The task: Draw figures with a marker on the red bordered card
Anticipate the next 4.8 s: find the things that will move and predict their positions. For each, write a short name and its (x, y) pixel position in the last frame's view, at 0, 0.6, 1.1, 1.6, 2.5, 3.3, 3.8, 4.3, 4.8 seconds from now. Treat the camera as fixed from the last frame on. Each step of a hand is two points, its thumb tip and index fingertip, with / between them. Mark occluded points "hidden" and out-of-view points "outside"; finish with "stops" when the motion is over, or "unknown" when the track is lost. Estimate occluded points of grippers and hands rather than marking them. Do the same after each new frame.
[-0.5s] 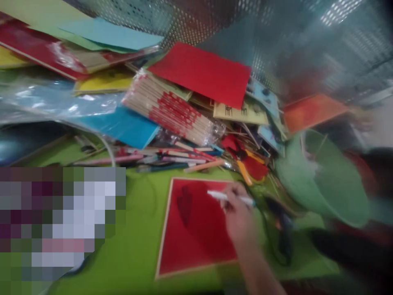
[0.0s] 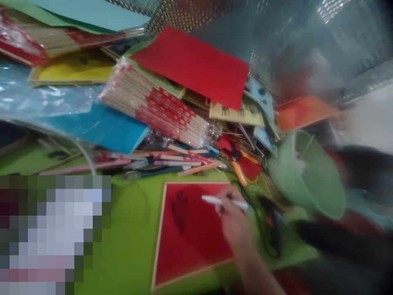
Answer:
white marker with teal end: (225, 202) (223, 200) (234, 199) (237, 198) (232, 199) (232, 199) (231, 199) (232, 202) (230, 203)
right hand: (220, 195)/(220, 200) (220, 198)/(221, 198) (229, 196)/(231, 195) (235, 195)/(235, 196) (228, 196)/(231, 197) (226, 196)/(230, 197) (226, 197)/(229, 196) (228, 199)/(230, 199) (226, 199)/(228, 200)

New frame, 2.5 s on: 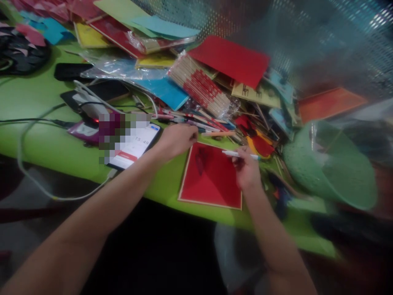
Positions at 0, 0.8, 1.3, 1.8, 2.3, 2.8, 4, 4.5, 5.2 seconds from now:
white marker with teal end: (240, 155) (240, 157) (239, 156) (239, 156) (238, 156) (237, 157) (221, 171) stops
left hand: (192, 139)/(194, 140) (183, 139)/(181, 139) (182, 148)/(183, 145) (184, 174)/(190, 164) (183, 174)/(188, 172) (183, 174)/(189, 172) (183, 177)/(186, 178) stops
right hand: (237, 151)/(239, 155) (236, 152)/(239, 157) (235, 152)/(238, 155) (236, 153)/(238, 155) (234, 152)/(237, 155) (233, 152)/(235, 156) (211, 171)/(216, 171) (210, 172)/(216, 174) (209, 173)/(215, 175)

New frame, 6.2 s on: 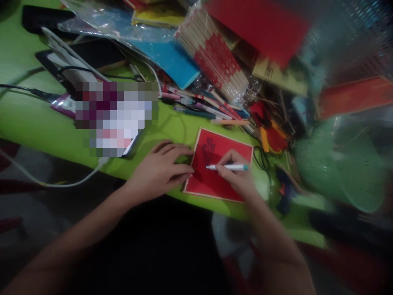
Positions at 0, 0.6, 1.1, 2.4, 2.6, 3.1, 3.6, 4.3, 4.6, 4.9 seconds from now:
white marker with teal end: (228, 167) (221, 165) (216, 163) (217, 160) (218, 160) (219, 162) (222, 163) (224, 164) (226, 164) (228, 164)
right hand: (216, 166)/(222, 168) (209, 164)/(215, 166) (205, 163)/(209, 162) (205, 159)/(210, 159) (206, 159)/(211, 160) (208, 160)/(212, 162) (210, 161)/(215, 164) (212, 162)/(219, 165) (214, 162)/(220, 165) (216, 162)/(222, 166)

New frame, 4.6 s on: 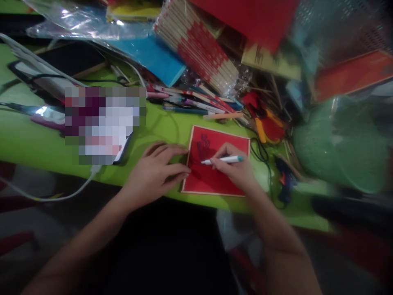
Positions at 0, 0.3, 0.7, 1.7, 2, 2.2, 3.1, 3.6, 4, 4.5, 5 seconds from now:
white marker with teal end: (222, 160) (224, 160) (239, 153) (227, 169) (228, 170) (232, 169) (240, 163) (237, 161) (235, 163) (231, 166) (228, 169)
right hand: (209, 159)/(216, 162) (211, 159)/(218, 163) (228, 152)/(230, 153) (217, 168)/(222, 170) (217, 167)/(223, 170) (221, 166)/(226, 168) (230, 156)/(235, 161) (227, 154)/(232, 159) (226, 158)/(230, 162) (222, 161)/(226, 165) (218, 166)/(222, 169)

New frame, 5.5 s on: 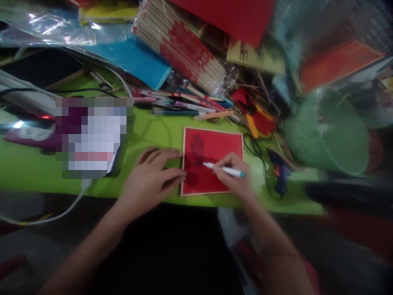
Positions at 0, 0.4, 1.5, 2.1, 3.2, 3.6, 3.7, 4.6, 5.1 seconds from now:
white marker with teal end: (224, 170) (223, 170) (258, 157) (232, 154) (221, 161) (221, 160) (221, 161) (221, 160) (237, 149)
left hand: (181, 175)/(184, 175) (181, 175)/(184, 175) (174, 171)/(175, 173) (184, 191)/(191, 187) stops
right hand: (213, 167)/(218, 170) (213, 168)/(217, 170) (259, 157)/(253, 155) (227, 152)/(228, 153) (214, 161)/(218, 162) (214, 161)/(219, 162) (213, 160)/(218, 162) (214, 161)/(219, 162) (233, 144)/(237, 148)

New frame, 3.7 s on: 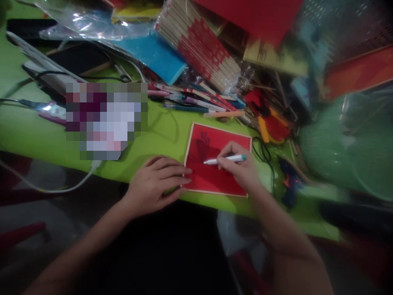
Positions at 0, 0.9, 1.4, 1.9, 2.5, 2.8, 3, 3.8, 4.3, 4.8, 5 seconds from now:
white marker with teal end: (225, 161) (225, 160) (243, 149) (262, 139) (264, 138) (263, 136) (262, 134) (259, 133) (266, 128) (261, 134) (255, 140)
red card with pale border: (219, 159) (219, 159) (219, 159) (212, 161) (202, 152) (202, 152) (202, 152) (205, 154) (207, 153) (203, 158) (203, 158)
left hand: (184, 184)/(191, 181) (183, 184)/(191, 182) (183, 184)/(190, 181) (184, 185)/(190, 177) (196, 207)/(217, 209) outside (252, 231)/(272, 212) (240, 208)/(249, 187) (239, 212)/(253, 193) (233, 212)/(253, 193) (229, 202)/(243, 182)
right hand: (217, 158)/(222, 161) (217, 159)/(222, 161) (239, 144)/(243, 149) (262, 135)/(262, 137) (264, 133)/(262, 137) (264, 131)/(260, 132) (262, 130)/(256, 129) (259, 127)/(252, 128) (273, 122)/(262, 126) (264, 127)/(254, 131) (251, 133)/(250, 137)

